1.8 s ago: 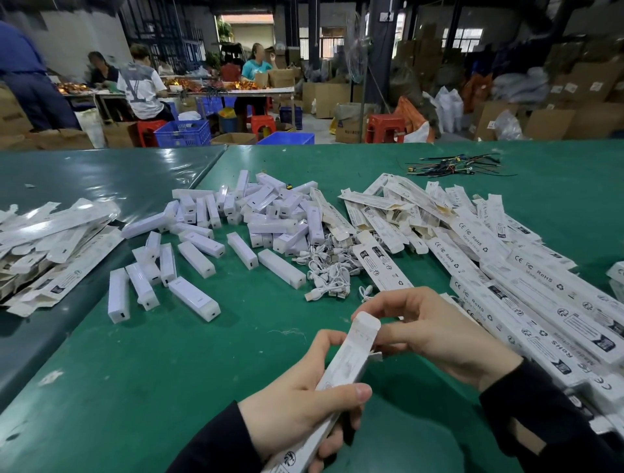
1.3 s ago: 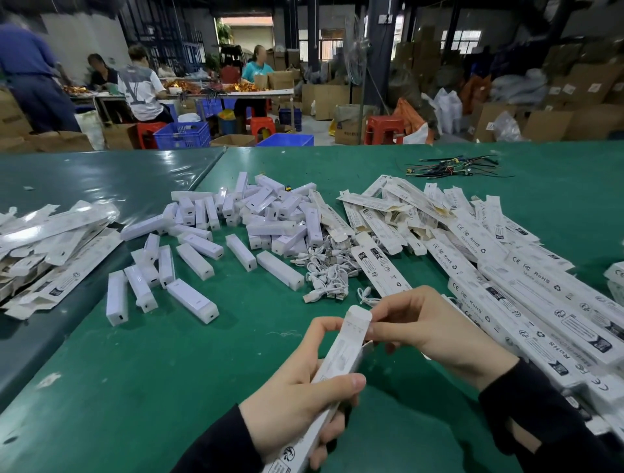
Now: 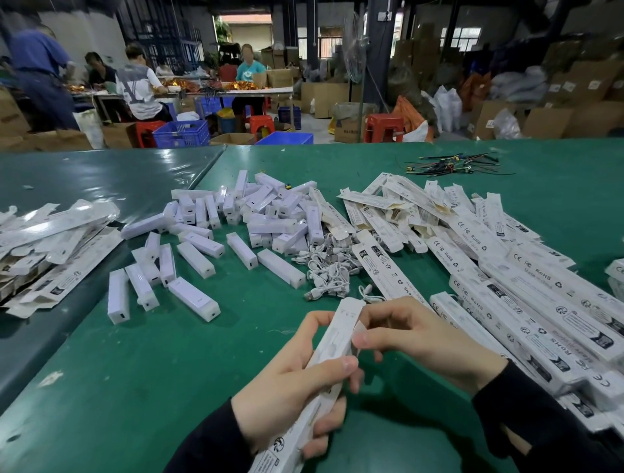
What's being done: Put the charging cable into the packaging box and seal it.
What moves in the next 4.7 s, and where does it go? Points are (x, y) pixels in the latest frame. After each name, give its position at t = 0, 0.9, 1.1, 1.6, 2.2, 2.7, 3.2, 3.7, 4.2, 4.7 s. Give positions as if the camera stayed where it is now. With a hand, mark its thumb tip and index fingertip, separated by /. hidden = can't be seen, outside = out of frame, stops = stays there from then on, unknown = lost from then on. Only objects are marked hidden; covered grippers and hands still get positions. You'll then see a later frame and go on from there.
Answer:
white lamp packaging box: (313, 387) (333, 384) (334, 385) (335, 383) (318, 392) (320, 395) (316, 390) (313, 395) (304, 395) (310, 354)
left hand: (359, 365)/(355, 326) (349, 340)/(337, 306) (347, 340)/(332, 307) (349, 340)/(345, 292) (367, 356)/(354, 315) (368, 361)/(360, 321) (362, 355)/(332, 325) (362, 362)/(329, 328) (355, 333)/(328, 304) (263, 291)/(272, 285)
right hand: (351, 341)/(352, 347) (338, 321)/(338, 305) (341, 317)/(337, 313) (350, 300)/(330, 299) (350, 299)/(320, 303) (349, 302)/(316, 311) (335, 311)/(312, 310) (338, 313)/(312, 310) (340, 312)/(307, 297) (307, 353)/(303, 307)

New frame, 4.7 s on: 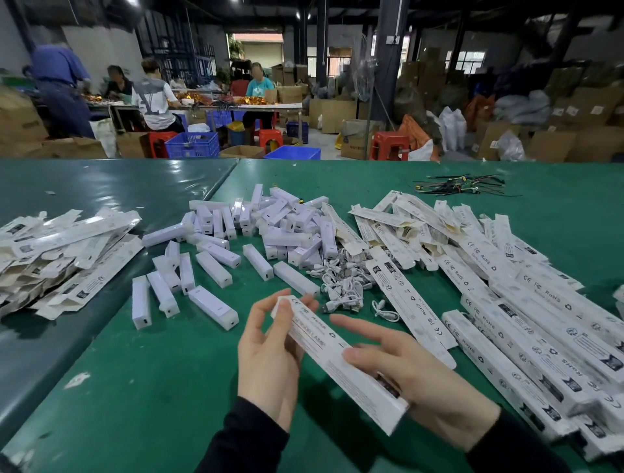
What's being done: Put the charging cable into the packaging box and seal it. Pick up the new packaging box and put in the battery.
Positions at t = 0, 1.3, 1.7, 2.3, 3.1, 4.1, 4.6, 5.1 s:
white lamp packaging box: (339, 363) (522, 315) stops
white lamp packaging box: (409, 304) (391, 306) (341, 349) (329, 359) (362, 394) (359, 401) (336, 401) (284, 325)
left hand: (288, 302)/(295, 297) (301, 306)/(313, 300) (333, 316)/(335, 301) (336, 330)/(325, 303) (369, 379)/(356, 314) (382, 376)/(360, 332) (367, 373)/(350, 328) (264, 305)/(311, 314)
right hand: (332, 362)/(325, 318) (380, 305)/(366, 299) (346, 336)/(312, 356) (331, 351)/(318, 343) (355, 327)/(351, 315) (364, 322)/(345, 324) (359, 326)/(339, 326) (358, 331)/(355, 327)

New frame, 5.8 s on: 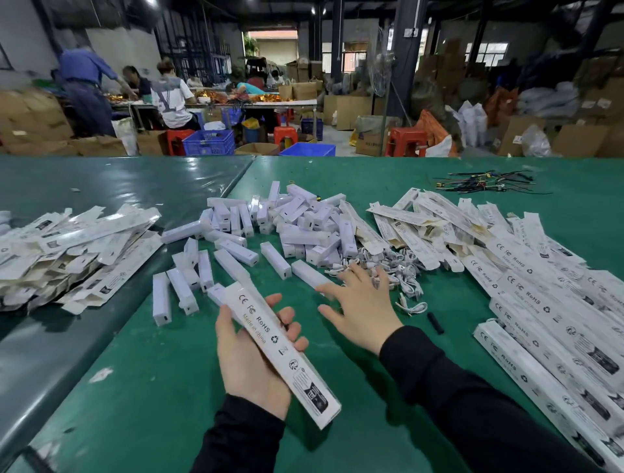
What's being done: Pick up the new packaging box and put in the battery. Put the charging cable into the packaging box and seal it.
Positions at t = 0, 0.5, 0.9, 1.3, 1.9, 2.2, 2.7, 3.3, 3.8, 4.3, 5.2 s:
white lamp packaging box: (281, 351) (317, 383) (329, 394) (320, 393) (352, 406) (355, 410) (365, 426) (365, 422) (370, 411) (373, 401) (358, 395)
white rectangular battery unit: (313, 278) (377, 287) (409, 313) (448, 309) (459, 294) (453, 308) (456, 328) hidden hidden hidden hidden
left hand: (233, 293)/(280, 299) (316, 301)/(333, 317) (354, 336)/(355, 336) (340, 319)/(369, 344) (394, 360)/(403, 353) (390, 361)/(411, 367) (404, 389)/(417, 380) (412, 405)/(417, 374) (403, 386)/(399, 349) (412, 369)/(397, 316) (384, 344)/(378, 326)
right hand: (319, 297)/(314, 284) (401, 285)/(399, 285) (431, 294)/(425, 299) (481, 270)/(454, 291) (486, 267)/(470, 282) (462, 274)/(457, 291) (439, 298)/(445, 326) (406, 308)/(398, 354) (415, 295)/(400, 328) (413, 329)/(408, 332) (395, 331)/(378, 318)

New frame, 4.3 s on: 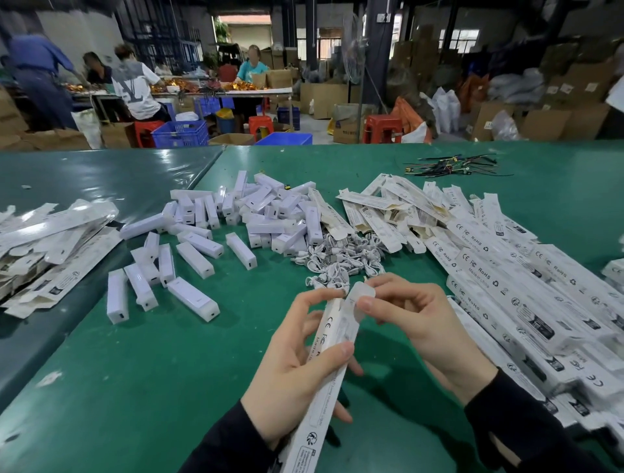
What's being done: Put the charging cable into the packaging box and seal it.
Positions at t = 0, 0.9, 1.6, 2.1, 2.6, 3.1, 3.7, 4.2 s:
white lamp packaging box: (324, 382) (309, 378) (287, 353) (295, 369) (298, 374) (295, 377) stops
coiled white charging cable: (374, 290) (374, 290) (374, 290) (392, 293) (343, 308) (336, 329) (332, 333) (366, 308)
left hand: (360, 349)/(347, 298) (333, 326)/(332, 309) (297, 306)/(271, 303) (334, 335)/(309, 316) (322, 322)/(318, 317) (325, 335)/(312, 319) (325, 344)/(313, 327) (291, 307)/(326, 316)
right hand: (363, 310)/(361, 313) (346, 312)/(330, 302) (379, 303)/(370, 283) (384, 297)/(385, 269) (343, 313)/(339, 282) (320, 338)/(313, 327) (315, 361)/(323, 307) (361, 312)/(356, 290)

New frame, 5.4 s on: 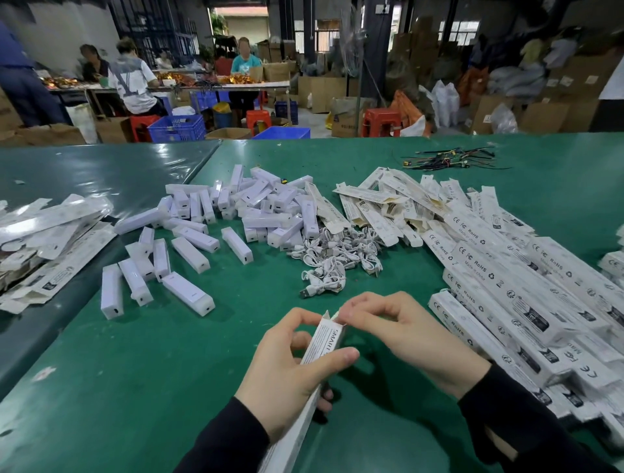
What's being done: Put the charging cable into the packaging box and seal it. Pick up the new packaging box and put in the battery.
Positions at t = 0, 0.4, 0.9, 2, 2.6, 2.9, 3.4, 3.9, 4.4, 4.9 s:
white lamp packaging box: (302, 395) (319, 380) (330, 392) (333, 394) (328, 393) (328, 390) (329, 332) (556, 281) hidden hidden
left hand: (365, 364)/(335, 333) (338, 338)/(336, 296) (355, 350)/(354, 314) (353, 349)/(348, 322) (348, 349)/(323, 318) (347, 339)/(330, 308) (280, 293)/(277, 278) (252, 293)/(261, 289) (236, 296)/(242, 290) (251, 301)/(257, 295)
right hand: (339, 312)/(334, 328) (346, 305)/(339, 299) (344, 297)/(334, 297) (340, 304)/(336, 301) (340, 310)/(327, 310) (326, 321)/(325, 323) (327, 310)/(308, 295) (547, 271)/(532, 269) (337, 248)/(324, 232) (323, 232)/(334, 233)

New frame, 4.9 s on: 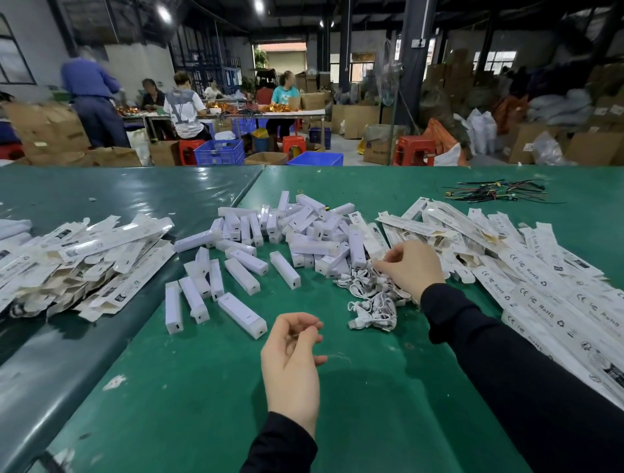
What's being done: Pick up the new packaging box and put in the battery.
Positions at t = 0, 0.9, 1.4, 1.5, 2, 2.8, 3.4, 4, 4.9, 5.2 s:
white lamp packaging box: (369, 239) (327, 350) (365, 384) (376, 386) (417, 394) (426, 403) (430, 411) (389, 417) (406, 426) (411, 428)
left hand: (309, 330)/(317, 325) (342, 319)/(345, 330) (414, 393)/(402, 376) (426, 411)/(421, 394) (414, 382)/(386, 325) (432, 391)/(401, 327) (415, 373)/(409, 336) (395, 355)/(391, 336) (425, 412)/(408, 339) (429, 426)/(413, 337)
right hand: (373, 263)/(384, 264) (372, 417)/(391, 441) (405, 348)/(402, 312) (403, 350)/(406, 306) (408, 356)/(410, 298) (408, 352)/(389, 327) (404, 350)/(381, 341) (400, 370)/(390, 341) (410, 379)/(385, 353) (408, 378)/(387, 361)

